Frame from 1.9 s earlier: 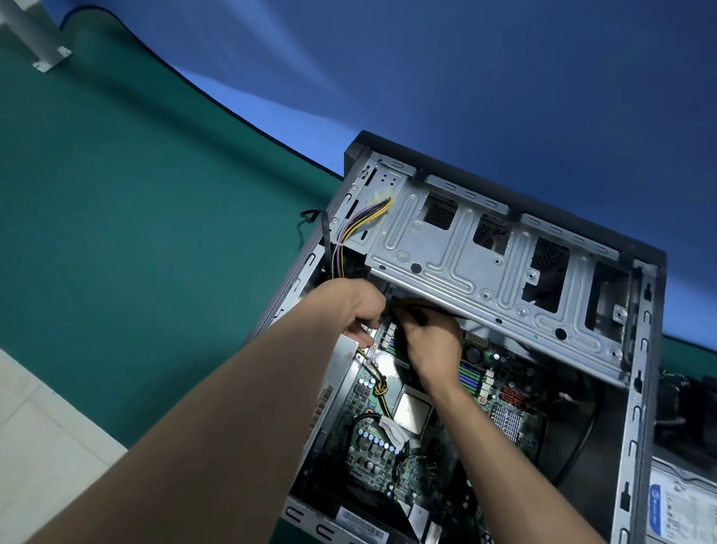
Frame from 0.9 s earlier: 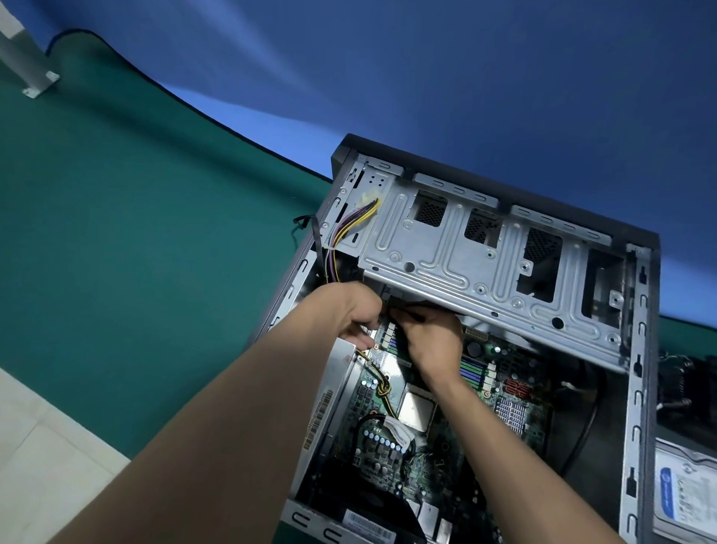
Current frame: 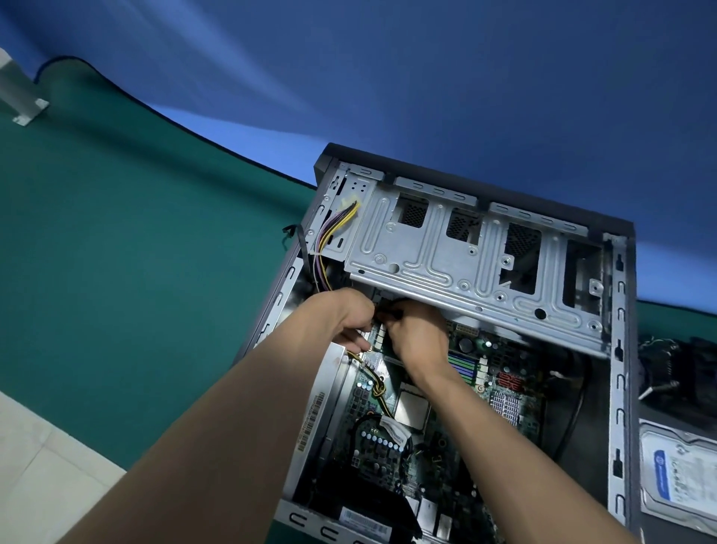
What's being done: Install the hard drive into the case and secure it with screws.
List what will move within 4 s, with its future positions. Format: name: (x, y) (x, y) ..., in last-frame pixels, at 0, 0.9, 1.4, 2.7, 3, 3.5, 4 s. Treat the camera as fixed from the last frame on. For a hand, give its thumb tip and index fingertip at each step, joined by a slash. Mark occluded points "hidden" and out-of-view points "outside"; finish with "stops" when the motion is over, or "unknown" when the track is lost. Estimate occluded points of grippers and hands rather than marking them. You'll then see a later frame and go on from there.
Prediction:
yellow, purple and black power cable bundle: (330, 227) (335, 213) (327, 220) (455, 367) (464, 344) (456, 319) (447, 306)
left hand: (360, 318)/(367, 320) (332, 249)/(319, 268) (318, 239)/(308, 235) (435, 369)/(446, 370) (454, 348)/(447, 359) (434, 323)/(419, 340) (418, 316)/(408, 334)
right hand: (391, 313)/(388, 317) (399, 318)/(385, 344) (440, 333)/(421, 366) (503, 364)/(508, 363) (498, 357)/(490, 348) (483, 338)/(476, 347) (472, 327)/(470, 326)

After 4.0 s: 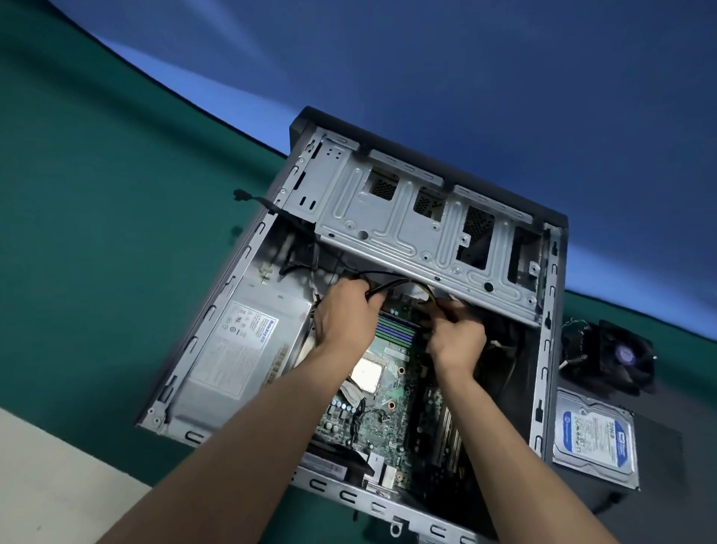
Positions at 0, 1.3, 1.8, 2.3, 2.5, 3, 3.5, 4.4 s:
yellow, purple and black power cable bundle: (406, 283) (404, 281) (404, 282) (383, 285) (350, 295) (380, 286) (430, 299) (368, 291)
black cable with small plug: (280, 213) (280, 213) (280, 213) (280, 213) (309, 235) (359, 294) (416, 300) (456, 339)
left hand: (380, 287)/(369, 303) (378, 291)/(371, 311) (380, 290)/(368, 317) (389, 322)/(371, 344) (387, 353)/(374, 356) (392, 342)/(403, 348) (425, 281)/(446, 303) (466, 330)/(470, 360)
right hand: (427, 302)/(426, 301) (434, 307)/(434, 307) (437, 316)/(435, 318) (418, 288)/(394, 312) (366, 299)/(364, 311) (454, 283)/(480, 350) (470, 330)/(476, 376) (475, 336)/(454, 332)

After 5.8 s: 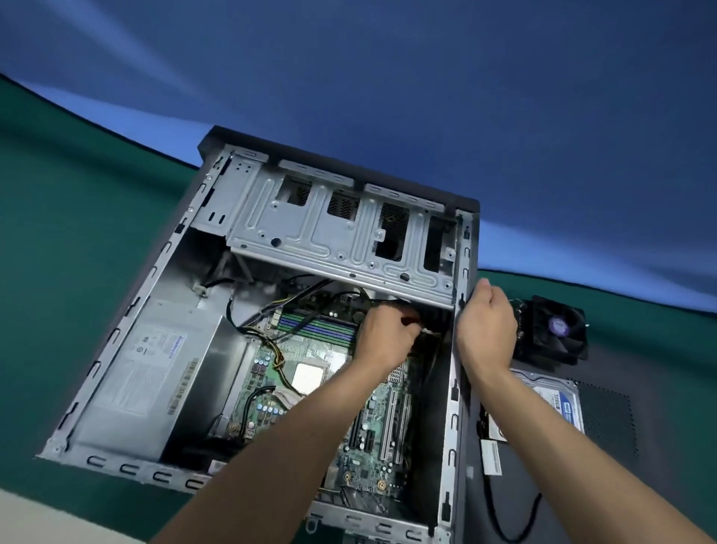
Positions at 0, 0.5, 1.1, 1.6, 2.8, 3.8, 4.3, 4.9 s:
left hand: (415, 324)/(410, 332) (412, 321)/(419, 329) (413, 327)/(415, 329) (405, 330)/(418, 337) (413, 324)/(427, 317) (407, 324)/(421, 323) (408, 325)/(421, 320) (408, 323)/(425, 318)
right hand: (489, 278)/(467, 296) (489, 280)/(469, 306) stops

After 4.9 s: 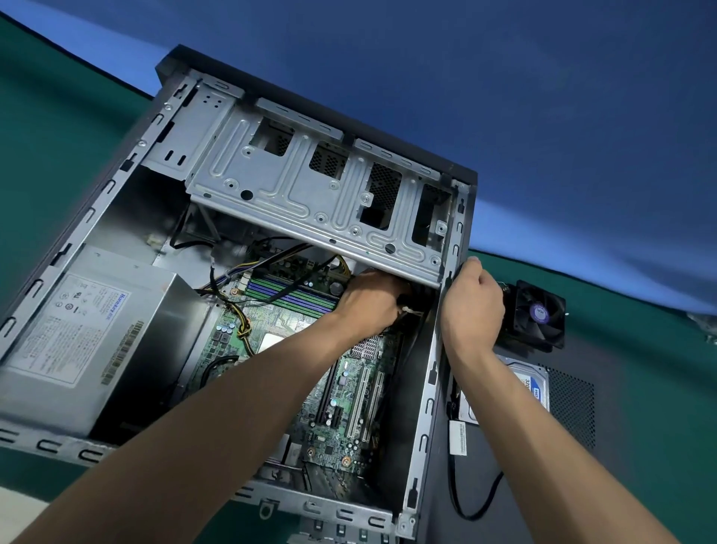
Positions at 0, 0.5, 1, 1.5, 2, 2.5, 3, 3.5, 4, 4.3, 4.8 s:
left hand: (388, 298)/(406, 295) (391, 297)/(396, 300) (381, 298)/(399, 291) (387, 300)/(394, 308) (391, 300)/(399, 301) (388, 297)/(408, 290) (393, 298)/(402, 299) (392, 300)/(403, 301) (385, 302)/(391, 313) (387, 301)/(402, 298) (387, 304)/(398, 315)

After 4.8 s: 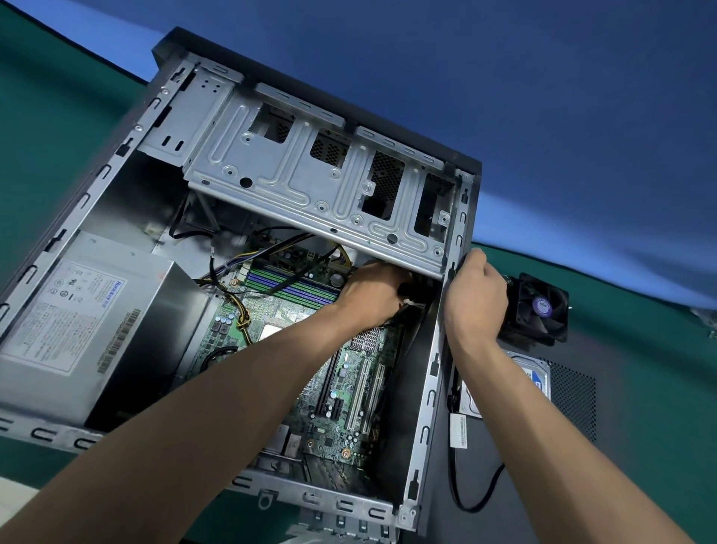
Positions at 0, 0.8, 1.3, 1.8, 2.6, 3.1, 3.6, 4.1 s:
left hand: (388, 297)/(399, 308) (385, 291)/(402, 286) (388, 292)/(407, 280) (382, 292)/(401, 283) (386, 295)/(405, 282) (393, 295)/(409, 287) (397, 293)/(405, 292) (397, 293)/(399, 296)

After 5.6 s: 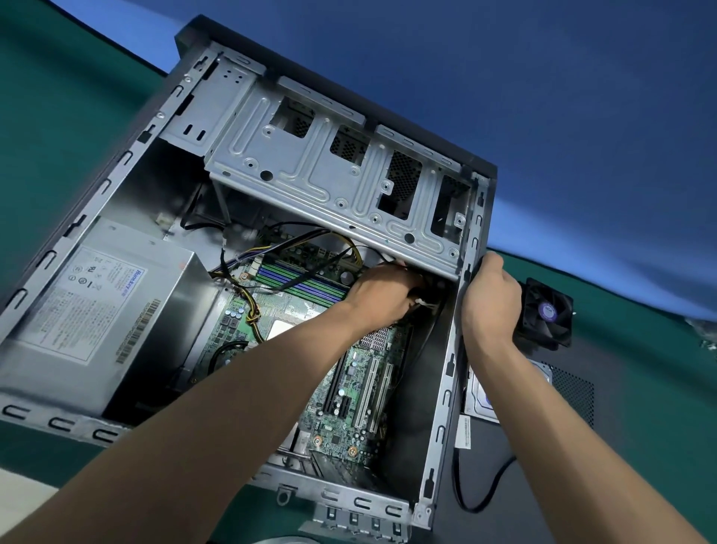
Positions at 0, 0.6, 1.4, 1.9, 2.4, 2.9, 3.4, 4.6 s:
left hand: (403, 291)/(419, 283) (405, 292)/(414, 288) (399, 291)/(418, 287) (405, 291)/(414, 289) (404, 295)/(420, 285) (400, 292)/(419, 285) (398, 291)/(418, 286) (391, 298)/(402, 318)

